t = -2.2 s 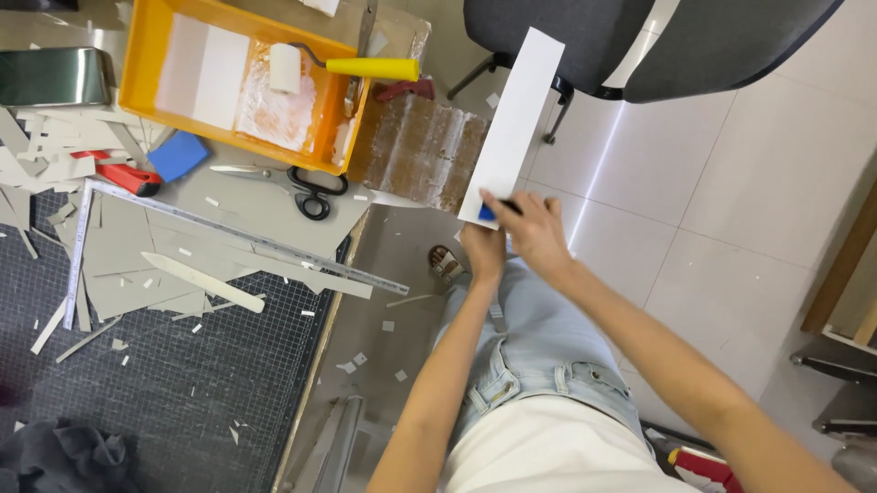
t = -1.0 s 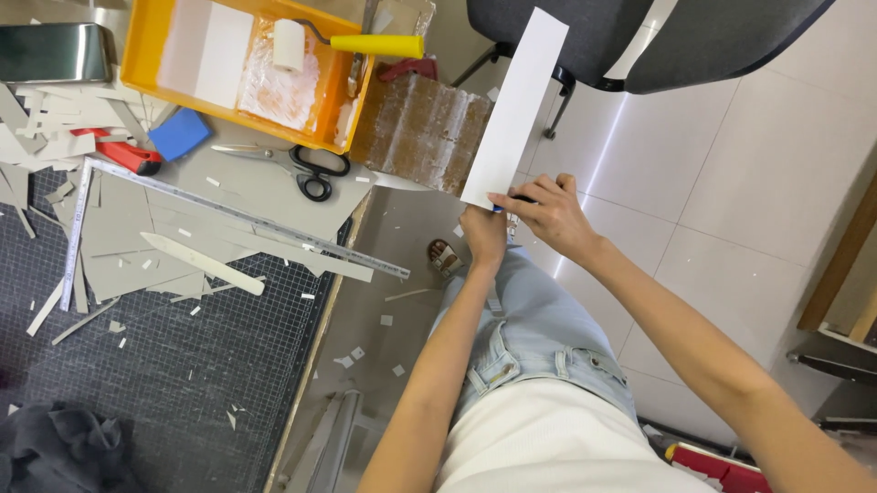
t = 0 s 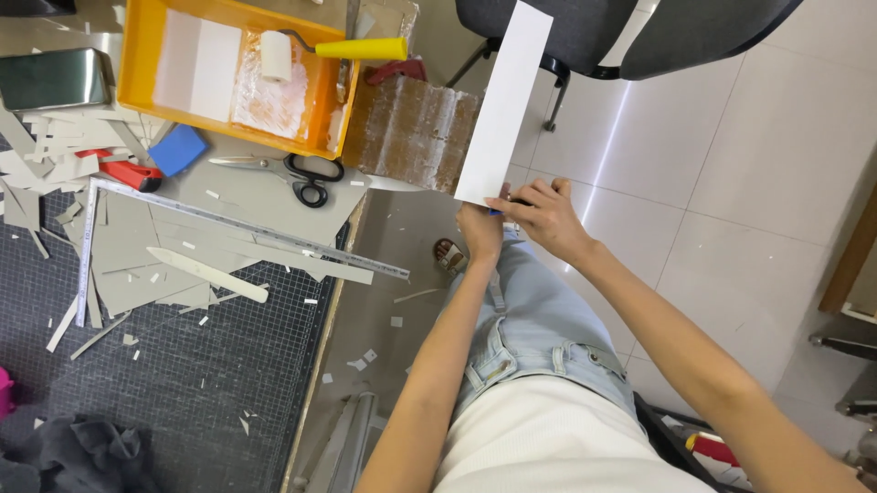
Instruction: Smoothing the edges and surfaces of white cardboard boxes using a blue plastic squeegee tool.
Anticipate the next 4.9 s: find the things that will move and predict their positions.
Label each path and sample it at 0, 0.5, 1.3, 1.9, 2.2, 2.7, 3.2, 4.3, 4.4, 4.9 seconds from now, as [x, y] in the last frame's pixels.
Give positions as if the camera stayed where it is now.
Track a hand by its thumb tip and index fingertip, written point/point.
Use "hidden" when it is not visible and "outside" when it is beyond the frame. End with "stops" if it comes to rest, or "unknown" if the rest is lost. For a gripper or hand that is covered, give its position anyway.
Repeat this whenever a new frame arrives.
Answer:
white cardboard box: [503, 104] [505, 104] [501, 103] [501, 103] [502, 105] [499, 109] [478, 200] [473, 196] [472, 197] [494, 177]
blue squeegee with black felt edge: [499, 210] [508, 192] [509, 180] [512, 158] [514, 138] [520, 68] [487, 219] [503, 78] [510, 101] [459, 186]
left hand: [501, 185]/[497, 193] [500, 192]/[496, 199] [493, 195]/[483, 204] [497, 185]/[490, 208] [497, 185]/[489, 206] [494, 186]/[481, 192] [481, 267]/[458, 258] [482, 265]/[455, 257] [485, 264]/[453, 262] [455, 179]/[453, 169]
right hand: [507, 205]/[493, 195] [501, 200]/[503, 177] [507, 190]/[512, 170] [510, 176]/[501, 147] [520, 152]/[506, 126] [537, 86]/[513, 63] [492, 219]/[470, 203] [509, 95]/[485, 75] [515, 108]/[501, 78] [509, 189]/[516, 175]

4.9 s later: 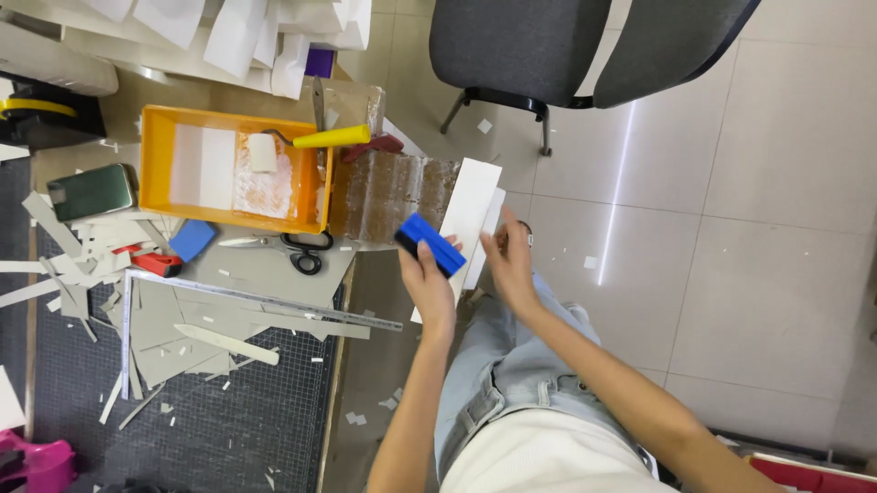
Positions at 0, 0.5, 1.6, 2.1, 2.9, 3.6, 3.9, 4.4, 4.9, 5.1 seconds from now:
white cardboard box: [466, 230] [469, 239] [470, 236] [471, 234] [475, 205] [473, 192] [479, 163] [471, 168] [491, 168] [491, 172]
blue squeegee with black felt edge: [430, 245] [477, 182] [452, 183] [457, 151] [454, 174] [449, 216] [455, 162] [438, 285] [510, 239] [500, 240]
left hand: [424, 241]/[424, 230] [476, 194]/[485, 158] [461, 197]/[446, 164] [468, 163]/[442, 133] [466, 183]/[439, 154] [457, 226]/[433, 195] [463, 179]/[439, 145] [447, 288]/[416, 259] [507, 185]/[500, 146] [490, 187]/[485, 152]
right hand: [481, 240]/[488, 225] [474, 230]/[485, 201] [473, 230]/[489, 195] [475, 231]/[489, 192] [477, 198]/[492, 161] [469, 205]/[491, 175] [473, 173]/[495, 141] [482, 176]/[503, 146] [505, 234]/[513, 225] [492, 239]/[505, 224]

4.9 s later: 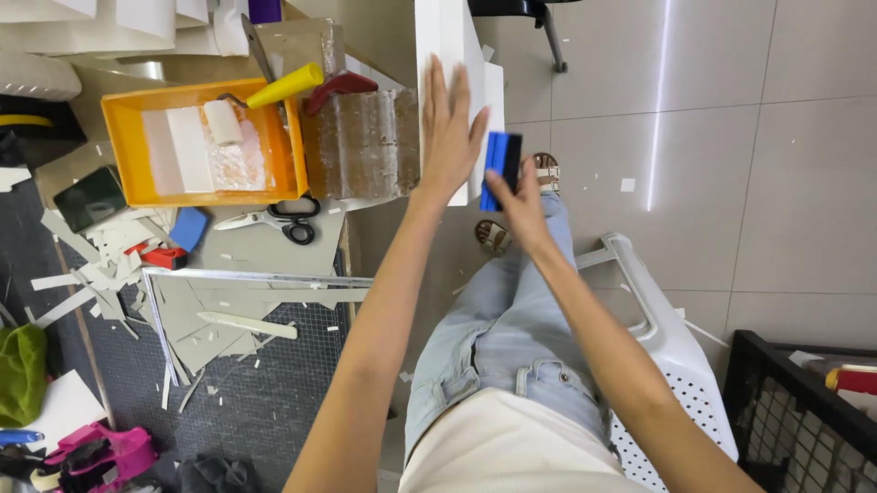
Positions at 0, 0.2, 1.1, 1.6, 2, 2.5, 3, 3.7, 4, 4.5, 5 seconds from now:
white cardboard box: [462, 90] [465, 97] [459, 97] [463, 102] [456, 80] [456, 88] [458, 93] [455, 95] [448, 106] stops
blue squeegee with black felt edge: [500, 171] [489, 175] [481, 169] [482, 171] [481, 150] [482, 167] [478, 168] [477, 158] [459, 174] [458, 190] [453, 189]
left hand: [484, 107]/[467, 62] [469, 115]/[453, 74] [466, 114]/[450, 75] [463, 112]/[448, 74] [456, 110]/[448, 72] [459, 111]/[449, 72] [459, 112]/[450, 73] [448, 112]/[443, 76] [451, 115]/[441, 86] stops
right hand: [492, 167]/[501, 154] [479, 175]/[493, 156] [471, 169]/[491, 140] [470, 170]/[490, 140] [471, 147]/[486, 121] [472, 168]/[490, 143] [467, 172]/[491, 142] [475, 164]/[475, 138] [483, 166]/[446, 163] [501, 157]/[452, 185] [485, 161]/[447, 190]

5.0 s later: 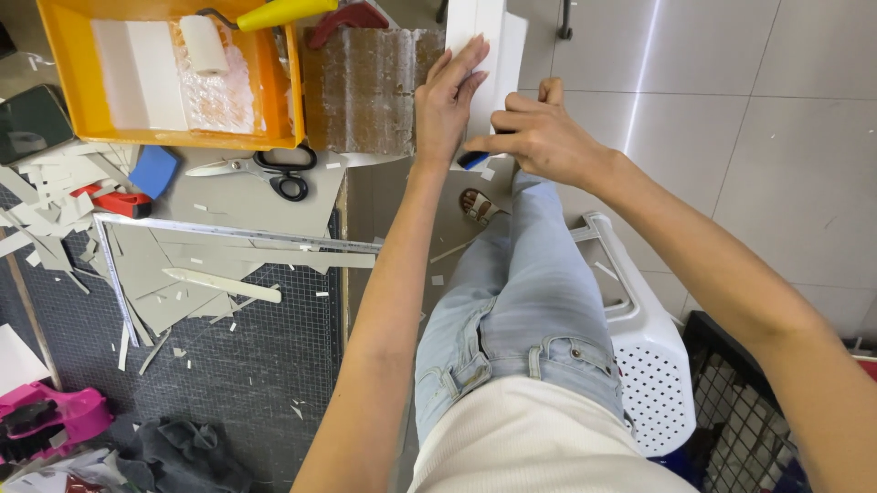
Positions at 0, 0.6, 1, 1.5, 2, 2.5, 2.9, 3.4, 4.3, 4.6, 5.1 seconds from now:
white cardboard box: [485, 63] [484, 67] [485, 65] [487, 62] [481, 42] [479, 23] [480, 20] [486, 24] [484, 100] stops
blue squeegee with black felt edge: [477, 156] [523, 129] [510, 130] [509, 129] [517, 63] outside outside outside outside [509, 5] outside
left hand: [485, 74]/[480, 37] [480, 68]/[481, 32] [477, 68]/[481, 34] [477, 68]/[482, 32] [479, 70]/[485, 26] [497, 76]/[489, 17] [489, 73]/[488, 13] [493, 73]/[488, 15] [486, 153]/[481, 100] [486, 154]/[481, 100] [457, 161]/[443, 114]
right hand: [514, 129]/[471, 157] [519, 119]/[521, 131] [506, 125]/[507, 137] [506, 123]/[516, 145] [515, 55]/[518, 80] outside outside outside outside outside outside

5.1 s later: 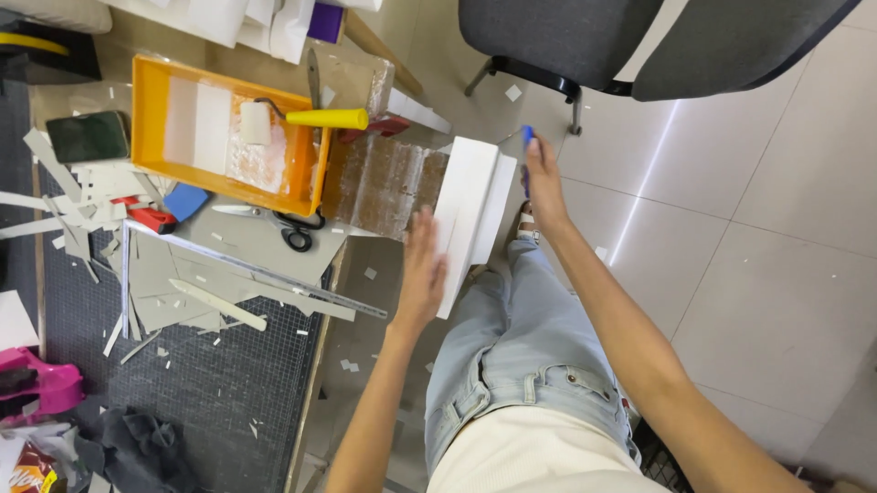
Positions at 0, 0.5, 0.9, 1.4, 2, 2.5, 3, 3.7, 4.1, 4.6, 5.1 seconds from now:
white cardboard box: [469, 222] [463, 214] [488, 183] [480, 212] [456, 205] [463, 201] [457, 200] [470, 204] [468, 200] [460, 202] [461, 206]
blue squeegee with black felt edge: [528, 148] [505, 274] [509, 280] [495, 211] [500, 208] [504, 201] [501, 186] [495, 163] [449, 293] [493, 169] [484, 156]
left hand: [441, 261]/[438, 223] [449, 300]/[450, 287] [513, 118]/[497, 113] [453, 96]/[447, 91] [453, 202]/[437, 200] [454, 200]/[426, 157] [546, 220]/[543, 168] [457, 222]/[464, 186] [454, 221]/[464, 186] [451, 221]/[459, 185] [443, 220]/[450, 185]
right hand: [530, 147]/[524, 135] [494, 257]/[488, 268] [496, 269]/[489, 271] [477, 206]/[484, 189] [469, 200]/[479, 201] [464, 202]/[489, 202] [460, 241]/[484, 230] [492, 168]/[503, 152] [452, 293]/[453, 288] [491, 173]/[496, 170] [493, 161]/[485, 140]

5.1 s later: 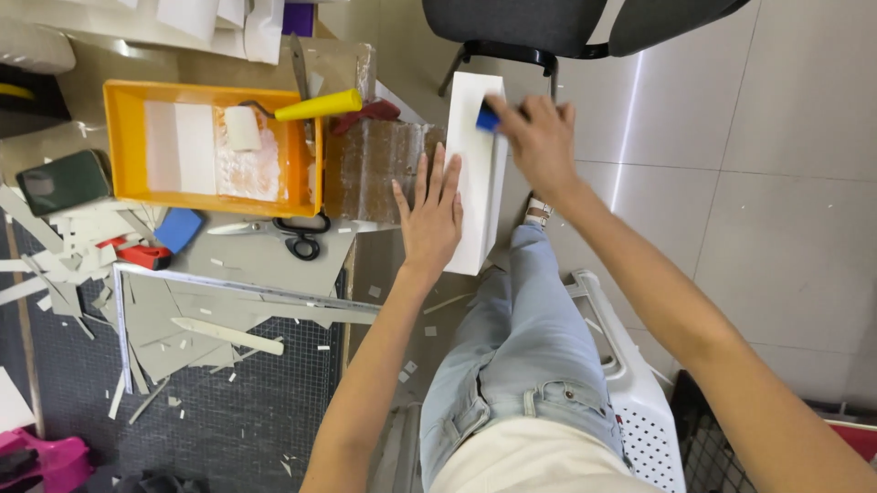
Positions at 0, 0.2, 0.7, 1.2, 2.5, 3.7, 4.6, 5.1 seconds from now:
white cardboard box: [473, 174] [469, 171] [463, 173] [471, 126] [462, 129] [467, 127] [465, 130] [464, 134]
blue squeegee with black felt edge: [489, 116] [477, 183] [481, 153] [477, 154] [468, 219] [473, 199] [455, 165] [452, 226]
left hand: [457, 194]/[459, 154] [455, 196]/[456, 158] [483, 264]/[478, 228] [490, 232]/[452, 188] [482, 229]/[427, 189] [480, 228]/[423, 191] [482, 231]/[427, 192] [485, 234]/[408, 198]
right hand: [499, 121]/[488, 98] [490, 181]/[473, 162] [486, 165]/[480, 137] [491, 157]/[475, 139] [479, 216]/[462, 200] [487, 195]/[465, 185] [453, 162]/[442, 164] [448, 224]/[444, 225]

